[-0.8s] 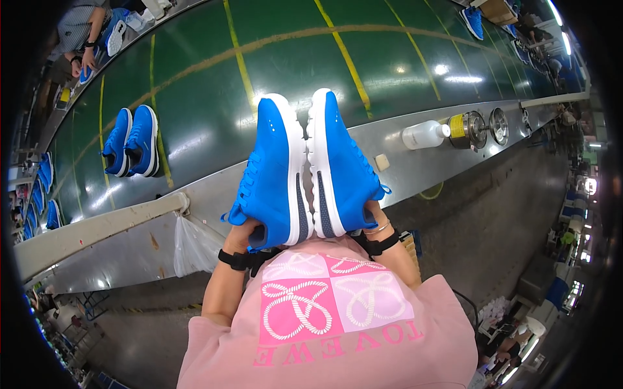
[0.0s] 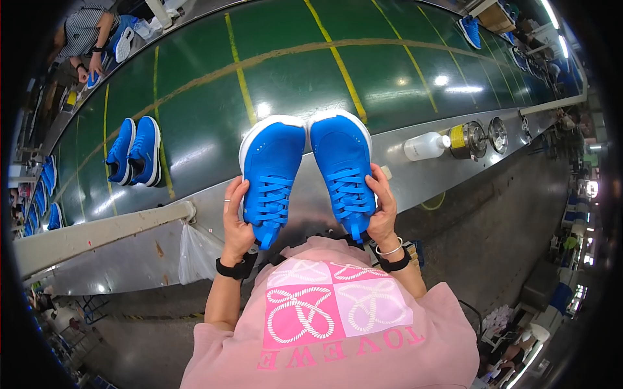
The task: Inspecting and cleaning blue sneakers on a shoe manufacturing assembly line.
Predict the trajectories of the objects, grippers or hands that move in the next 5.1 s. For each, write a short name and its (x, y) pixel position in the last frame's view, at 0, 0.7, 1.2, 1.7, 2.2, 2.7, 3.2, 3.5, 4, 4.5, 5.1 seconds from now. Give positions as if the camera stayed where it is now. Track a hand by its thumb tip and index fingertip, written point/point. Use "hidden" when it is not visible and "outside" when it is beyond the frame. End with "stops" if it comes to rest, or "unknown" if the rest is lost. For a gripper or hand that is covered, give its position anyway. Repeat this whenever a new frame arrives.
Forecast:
blue sneaker with white sole: (271, 175) (277, 174) (283, 180) stops
blue sneaker with white sole: (345, 169) (342, 167) (315, 175) stops
left hand: (271, 214)/(249, 181) (261, 213)/(258, 182) (278, 197)/(269, 175) (255, 182)/(259, 181) (255, 183)/(259, 181) (256, 183)/(260, 181) (259, 179)/(261, 175) (271, 182)/(261, 172) (259, 183)/(285, 182) stops
right hand: (349, 210)/(363, 177) (354, 203)/(354, 175) (323, 194)/(327, 170) (336, 182)/(339, 171) (342, 177)/(341, 169) (342, 175)/(338, 168) (339, 174)/(334, 168) (334, 170)/(332, 165) (339, 166)/(316, 170) stops

